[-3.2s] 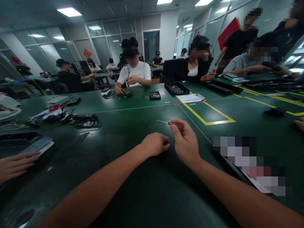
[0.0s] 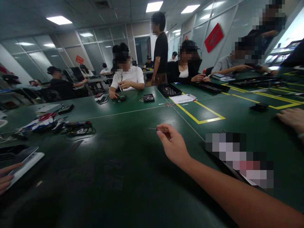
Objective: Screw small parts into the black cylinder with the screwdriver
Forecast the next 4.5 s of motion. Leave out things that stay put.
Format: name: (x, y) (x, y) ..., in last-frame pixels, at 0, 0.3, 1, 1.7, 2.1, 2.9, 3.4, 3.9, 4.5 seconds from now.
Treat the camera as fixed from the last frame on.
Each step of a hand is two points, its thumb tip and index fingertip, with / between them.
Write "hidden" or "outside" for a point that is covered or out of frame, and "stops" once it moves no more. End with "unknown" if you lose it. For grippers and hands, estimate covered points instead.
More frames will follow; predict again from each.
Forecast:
small red-handled screwdriver: (158, 129) (161, 133) (159, 134) (158, 133) (157, 136) (157, 135) (157, 134) (162, 132) (158, 134)
black cylinder with silver rim: hidden (48, 156) (139, 133) (141, 136) (143, 138) stops
right hand: (159, 131)/(156, 127) (155, 135)/(151, 130) (153, 136)/(156, 138) (156, 134)/(154, 131) (160, 131)/(154, 135) (159, 133)/(157, 130) (160, 132)/(160, 131) (168, 124)/(165, 128) (160, 130)/(158, 134)

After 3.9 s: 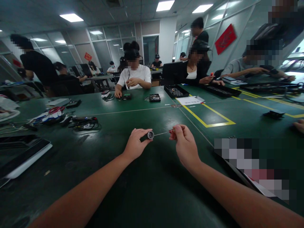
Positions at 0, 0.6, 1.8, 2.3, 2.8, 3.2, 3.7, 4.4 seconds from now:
small red-handled screwdriver: (169, 132) (166, 134) (171, 132) (168, 131) (169, 131) (169, 132) (170, 131) (172, 124)
right hand: (176, 125)/(173, 129) (168, 129)/(165, 134) (178, 124)/(174, 128) (175, 126)/(171, 128) (175, 127)/(172, 129) (174, 127)/(171, 130) (175, 126)/(171, 128) (175, 127)/(173, 123)

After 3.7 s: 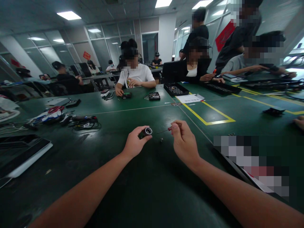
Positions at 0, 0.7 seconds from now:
small red-handled screwdriver: (169, 129) (172, 122)
left hand: (150, 136)/(149, 127) (156, 136)/(152, 134)

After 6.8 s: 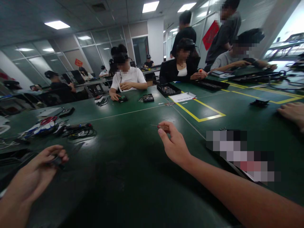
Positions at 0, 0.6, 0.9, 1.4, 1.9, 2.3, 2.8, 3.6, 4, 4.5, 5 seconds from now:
small red-handled screwdriver: (161, 127) (165, 134) (161, 132) (161, 133) (159, 138) (160, 134) (160, 132) (161, 131) (159, 134) (159, 136) (161, 130)
black cylinder with silver rim: (57, 161) (146, 137) stops
left hand: (67, 150)/(71, 144) (151, 140)/(151, 132) (150, 142)/(149, 132) (150, 141)/(150, 133) (150, 142)/(151, 134) (149, 142)/(150, 133) (149, 141)/(150, 132) stops
right hand: (160, 130)/(158, 126) (162, 130)/(163, 135) (163, 130)/(160, 129) (158, 135)/(156, 134) (159, 133)/(154, 136) (164, 130)/(161, 133) (164, 129)/(162, 127) (164, 127)/(162, 127) (162, 128)/(158, 134) (161, 131)/(157, 134) (165, 125)/(163, 127)

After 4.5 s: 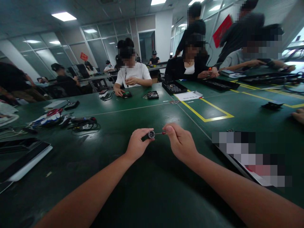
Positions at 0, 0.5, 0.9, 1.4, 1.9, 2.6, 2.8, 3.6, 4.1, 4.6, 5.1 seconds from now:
small red-handled screwdriver: (164, 133) (166, 127) (169, 126) (165, 129) (166, 129) (168, 127) (171, 127) (165, 131) (165, 132) (164, 132) (170, 128)
right hand: (167, 127)/(163, 131) (171, 122)/(169, 124) (174, 120)/(171, 123) (169, 125)/(166, 127) (171, 124)/(166, 121) (172, 121)/(170, 124) (176, 119)/(173, 123) (169, 126)/(164, 130) (169, 126)/(163, 129) (169, 126)/(165, 126) (174, 120)/(171, 125)

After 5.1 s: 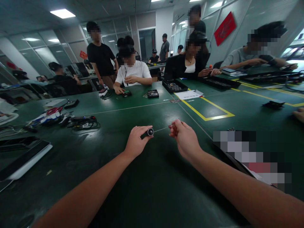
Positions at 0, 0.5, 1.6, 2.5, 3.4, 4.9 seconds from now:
black cylinder with silver rim: (148, 132) (149, 134) (148, 133) (160, 146) (137, 137) hidden
left hand: (152, 135)/(153, 127) (152, 136)/(153, 128) (151, 136)/(152, 128) (162, 149)/(165, 144) (145, 139)/(148, 136) unknown
right hand: (175, 119)/(171, 123) (171, 122)/(168, 124) (169, 123)/(167, 126) (176, 121)/(172, 121) (173, 122)/(170, 122) (169, 123)/(167, 125)

